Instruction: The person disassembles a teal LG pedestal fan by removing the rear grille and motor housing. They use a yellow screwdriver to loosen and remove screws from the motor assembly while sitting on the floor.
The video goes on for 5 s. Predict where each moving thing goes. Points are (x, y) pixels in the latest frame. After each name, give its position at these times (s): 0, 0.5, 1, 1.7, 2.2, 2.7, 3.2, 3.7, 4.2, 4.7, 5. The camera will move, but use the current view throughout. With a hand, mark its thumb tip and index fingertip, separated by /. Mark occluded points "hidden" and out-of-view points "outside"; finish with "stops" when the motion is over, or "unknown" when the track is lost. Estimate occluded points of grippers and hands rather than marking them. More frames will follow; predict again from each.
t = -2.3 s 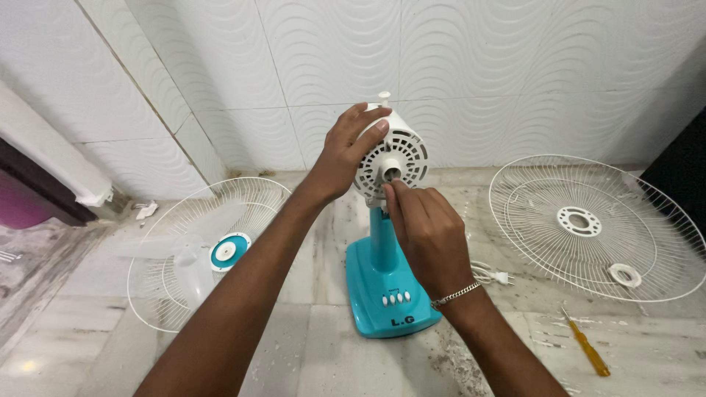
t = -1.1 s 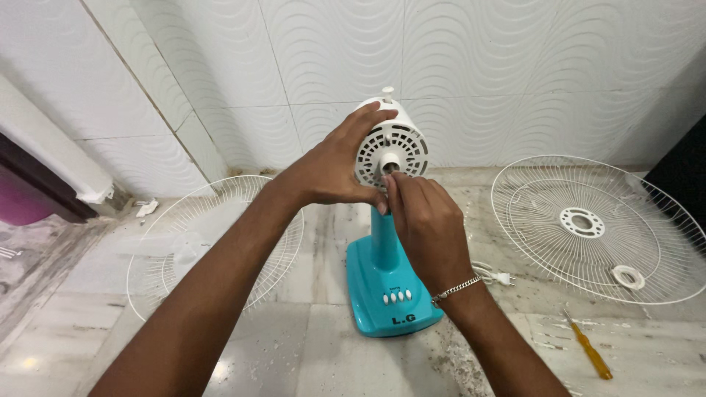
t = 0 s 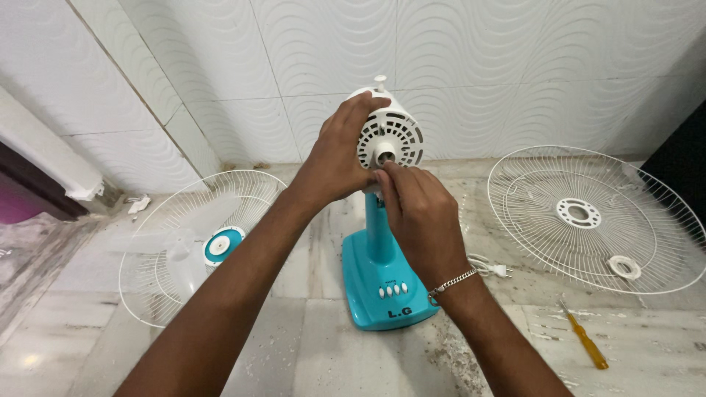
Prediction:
left hand: (388, 179)/(385, 103) (387, 170)/(390, 105) (387, 169)/(393, 104) (382, 170)/(390, 106) (382, 172)/(385, 106) (384, 168)/(391, 104) (381, 168)/(391, 102) (377, 169)/(390, 104) (377, 172)/(390, 105) (389, 173)/(392, 102) (393, 172)/(389, 100)
right hand: (379, 178)/(386, 168) (376, 181)/(383, 169) (377, 178)/(382, 169) (372, 180)/(379, 169) (379, 178)/(384, 169) (379, 178)/(384, 169) (378, 180)/(384, 163) (366, 292)/(377, 245) (378, 330)/(368, 272) (411, 334)/(389, 280) (414, 339)/(394, 283)

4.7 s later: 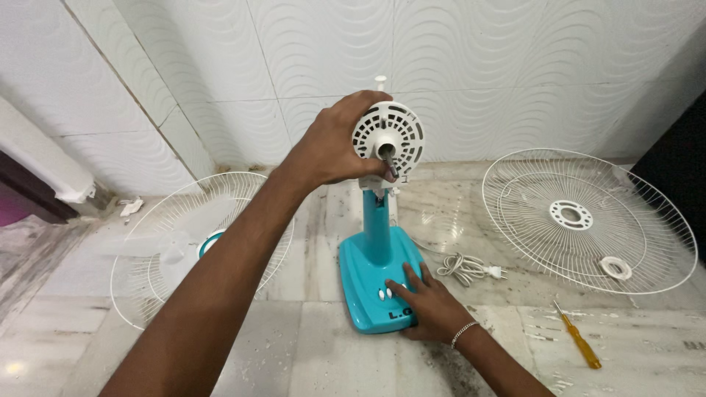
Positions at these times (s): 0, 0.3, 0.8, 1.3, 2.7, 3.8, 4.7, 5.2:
teal fan body with white motor housing: (377, 223) (380, 223) (382, 224) (391, 224) (405, 219) (396, 221) (378, 221) (373, 221)
small metal screw: hidden hidden hidden hidden (689, 345) (617, 219) (410, 138) (367, 154)
right hand: (408, 337)/(386, 282) (411, 342)/(391, 285) (414, 345)/(402, 279) (518, 285)/(522, 264) (689, 354)/(694, 349) (618, 225)/(622, 222) (414, 146)/(416, 132) (371, 162)/(376, 150)

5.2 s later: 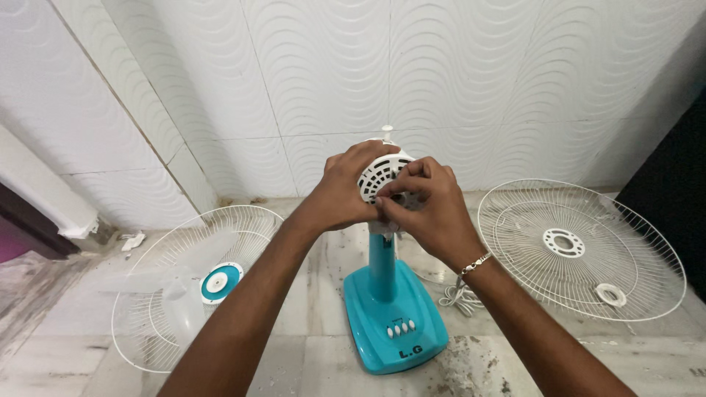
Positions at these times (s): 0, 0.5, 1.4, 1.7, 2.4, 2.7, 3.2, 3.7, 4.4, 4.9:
left hand: (389, 214)/(397, 149) (377, 234)/(397, 147) (377, 237)/(400, 147) (379, 236)/(402, 147) (378, 231)/(402, 144) (376, 233)/(404, 146) (381, 236)/(409, 150) stops
right hand: (381, 205)/(385, 193) (391, 220)/(394, 208) (378, 209)/(382, 200) (376, 210)/(380, 202) (382, 207)/(383, 199) (378, 209)/(381, 201) (383, 208)/(390, 204) (383, 204)/(389, 205) (378, 217)/(382, 205) (385, 213)/(389, 206)

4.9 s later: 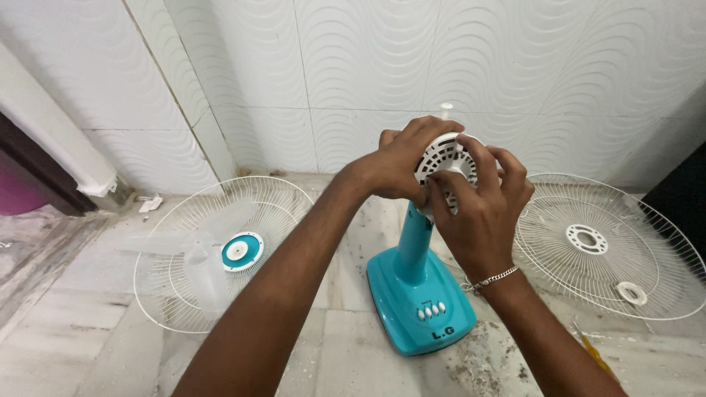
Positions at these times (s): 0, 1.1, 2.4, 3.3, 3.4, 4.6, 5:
teal fan body with white motor housing: (415, 239) (417, 241) (434, 246) (421, 241) stops
yellow screwdriver: (592, 352) (592, 352) (576, 346) (560, 250) (555, 243) (468, 220) (466, 219)
left hand: (418, 217)/(458, 131) (418, 220)/(459, 133) (416, 221)/(448, 134) stops
right hand: (432, 189)/(439, 182) (445, 204)/(447, 189) (575, 357)/(584, 350) (553, 256)/(560, 243) (551, 254)/(557, 238) (454, 228)/(467, 211) (452, 226)/(464, 210)

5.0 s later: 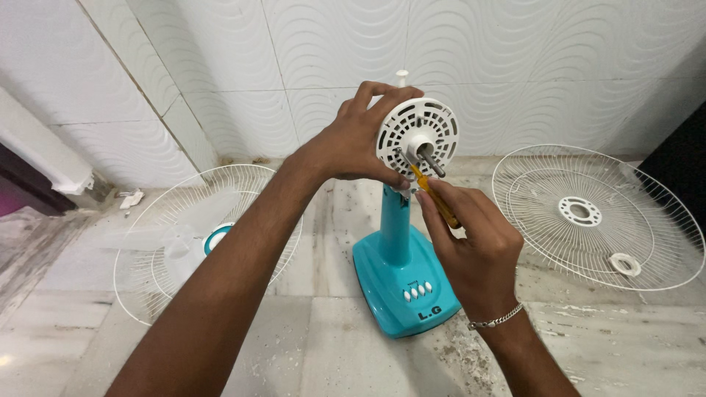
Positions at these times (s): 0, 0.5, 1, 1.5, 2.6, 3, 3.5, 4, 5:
yellow screwdriver: (429, 189) (424, 172) (432, 172) (430, 181) (415, 171) (411, 173) (417, 178) (525, 269) hidden
right hand: (422, 198)/(433, 180) (424, 187)/(431, 169) (418, 167)/(438, 172) (419, 181)/(438, 176) (417, 181)/(438, 175) (400, 173)/(433, 185) (414, 184)/(437, 182) (515, 272)/(533, 269) (512, 263)/(522, 252)

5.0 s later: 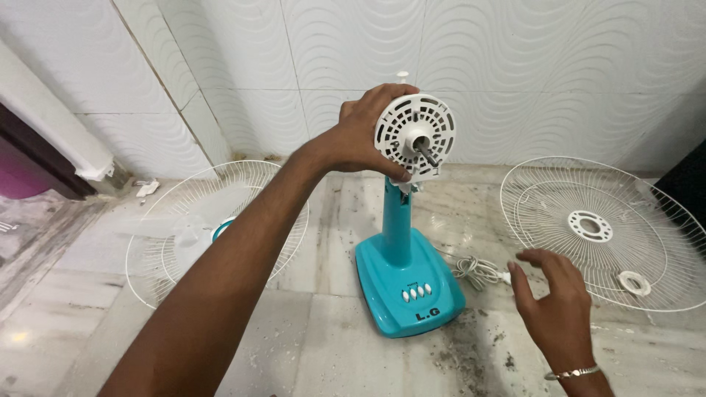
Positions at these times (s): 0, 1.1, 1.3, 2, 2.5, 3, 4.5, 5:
left hand: (397, 184)/(414, 96) (407, 188)/(421, 92) (405, 191)/(421, 92) (404, 190)/(423, 86) (396, 173)/(405, 85) (391, 166)/(406, 84) stops
right hand: (510, 267)/(521, 257) (402, 159)/(411, 148) (400, 158)/(410, 147) (402, 157)/(411, 149) (402, 159)/(411, 149) (402, 157)/(411, 147) (399, 155)/(406, 145) (399, 150)/(408, 146)

